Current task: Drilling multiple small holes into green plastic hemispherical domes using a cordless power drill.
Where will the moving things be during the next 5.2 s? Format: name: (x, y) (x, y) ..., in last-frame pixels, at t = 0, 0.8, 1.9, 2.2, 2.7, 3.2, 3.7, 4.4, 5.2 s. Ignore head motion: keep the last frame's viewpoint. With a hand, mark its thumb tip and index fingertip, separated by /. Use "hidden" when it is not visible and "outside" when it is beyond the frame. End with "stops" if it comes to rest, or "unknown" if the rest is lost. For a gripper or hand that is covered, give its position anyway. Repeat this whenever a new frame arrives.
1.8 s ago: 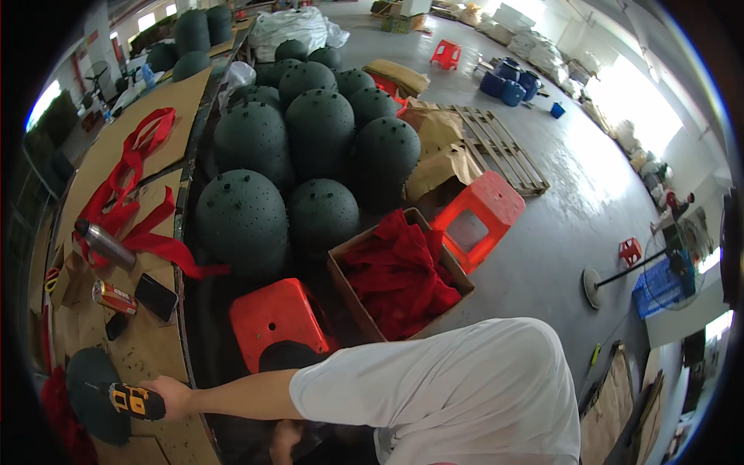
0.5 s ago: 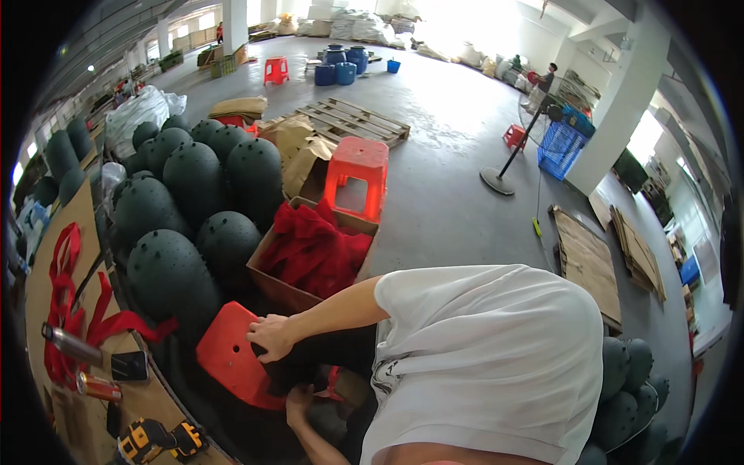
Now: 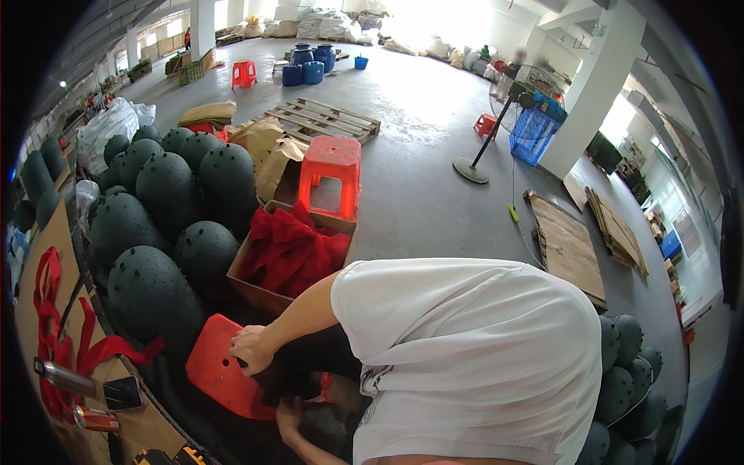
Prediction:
left hand: (296, 397)/(290, 397) (294, 399)/(287, 398) (298, 407)/(292, 401) (296, 406)/(286, 402) (293, 405)/(284, 401) (293, 407)/(285, 402) (303, 408)/(295, 405) (304, 414)/(295, 413) (326, 457)/(320, 461)

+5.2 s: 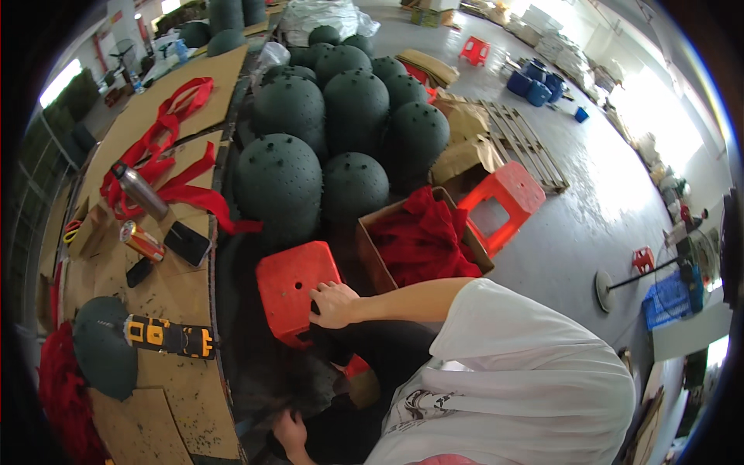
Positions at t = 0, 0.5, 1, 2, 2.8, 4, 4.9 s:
left hand: (297, 412)/(289, 410) (348, 439)/(325, 446) (317, 464)/outside outside unknown
right hand: (313, 315)/(318, 297) (307, 317)/(310, 299) (306, 315)/(307, 301) (311, 296)/(311, 285) (306, 292)/(310, 279) (187, 253)/(190, 231) (187, 233)/(186, 214)

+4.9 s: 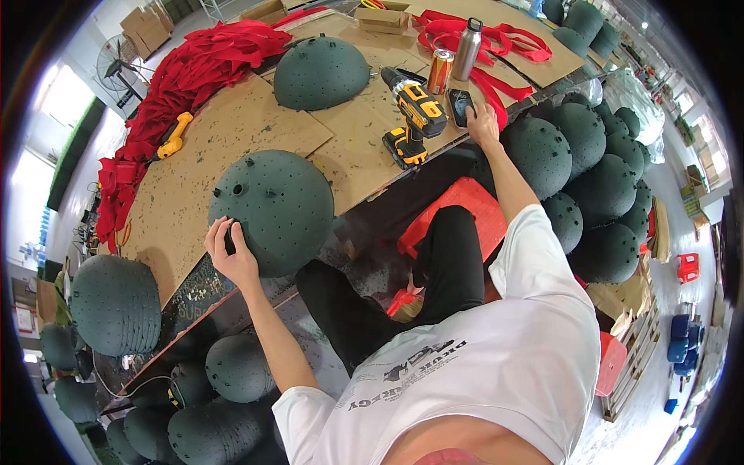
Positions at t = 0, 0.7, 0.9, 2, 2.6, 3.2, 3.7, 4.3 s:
yellow and black cordless drill: (415, 114) (415, 114) (415, 114) (421, 112) (417, 223) (375, 271) stops
green perforated plastic dome: (272, 212) (265, 187) (266, 186) (275, 187) (271, 190) (280, 192) stops
left hand: (235, 223)/(230, 220) (222, 192)/(219, 190) (225, 183)/(222, 181) (261, 124)/(257, 129) (247, 132)/(240, 133) (250, 133)/(244, 133) (238, 141)/(233, 139) (244, 138)/(239, 138)
right hand: (467, 107)/(476, 100) (444, 206)/(450, 204) (444, 205)/(450, 204) (404, 123)/(405, 106) (401, 237)/(400, 215) (377, 306)/(369, 268) (365, 302)/(359, 277) (370, 298)/(360, 270)

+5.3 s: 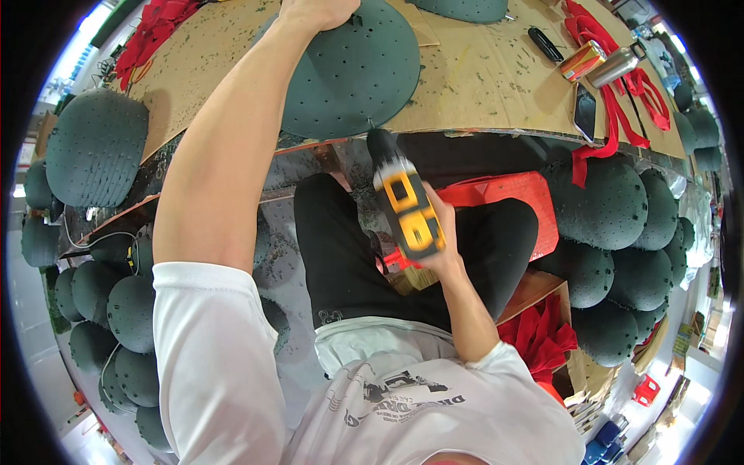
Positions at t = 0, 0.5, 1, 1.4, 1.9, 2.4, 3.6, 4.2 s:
yellow and black cordless drill: (408, 207) (412, 195) (458, 246) (473, 219) (462, 176) (469, 169) (435, 107) (551, 276)
left hand: outside outside outside outside outside outside outside (339, 16)/(333, 0)
right hand: (390, 234)/(406, 199) (394, 214)/(398, 191) (428, 261)/(436, 245) (437, 236)/(434, 223) (430, 205)/(431, 186) (439, 199)/(439, 175) (432, 171)/(447, 126) (546, 284)/(539, 257)

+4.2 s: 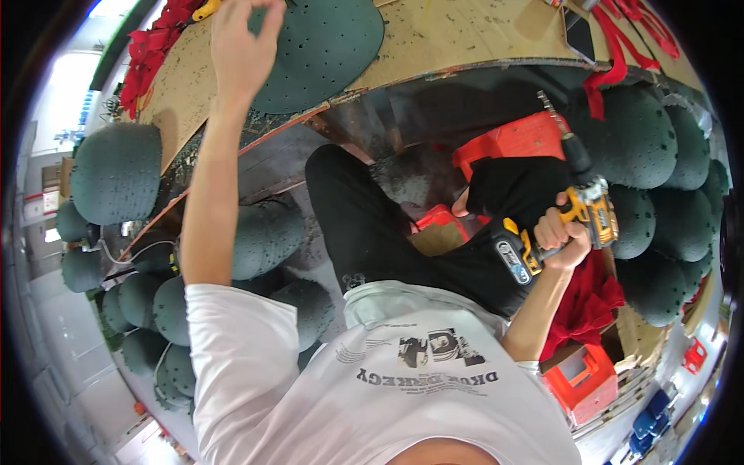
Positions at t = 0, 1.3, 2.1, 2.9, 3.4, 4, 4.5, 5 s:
yellow and black cordless drill: (575, 215) (563, 209) (566, 204) (526, 188) (423, 187) (416, 190) (407, 185) (401, 159)
green perforated plastic dome: (314, 49) (302, 46) (298, 40) (323, 39) (334, 47) (341, 52) stops
left hand: (280, 2)/outside outside outside outside outside outside stops
right hand: (572, 225)/(559, 195) (562, 223)/(548, 195) (563, 217)/(549, 192) (489, 207)/(489, 180) (400, 200)/(404, 172) (395, 194)/(406, 179) (388, 188)/(401, 169) (384, 180)/(395, 155)

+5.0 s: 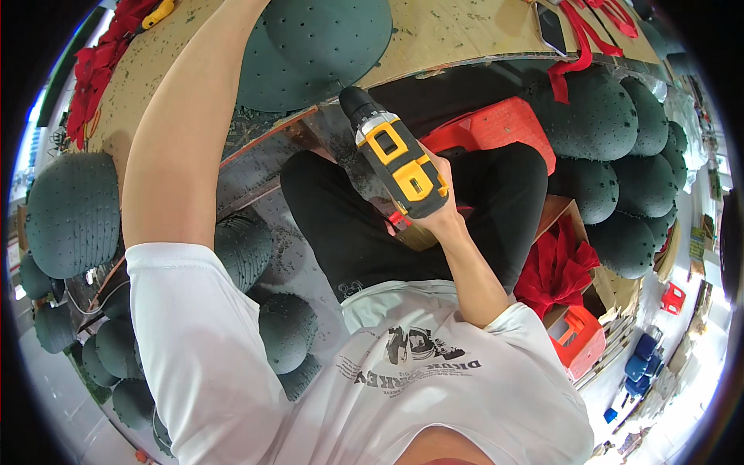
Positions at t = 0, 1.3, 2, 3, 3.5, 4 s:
yellow and black cordless drill: (399, 160) (480, 91) (398, 34) (536, 186) (539, 188) (541, 190)
left hand: outside outside outside (371, 161)/(370, 133) (321, 92)/(303, 97) (370, 144)/(365, 126)
right hand: (383, 184)/(393, 157) (457, 137)/(457, 108) (413, 85)/(409, 42) (532, 198)/(515, 176) (535, 204)/(520, 180) (538, 205)/(524, 181)

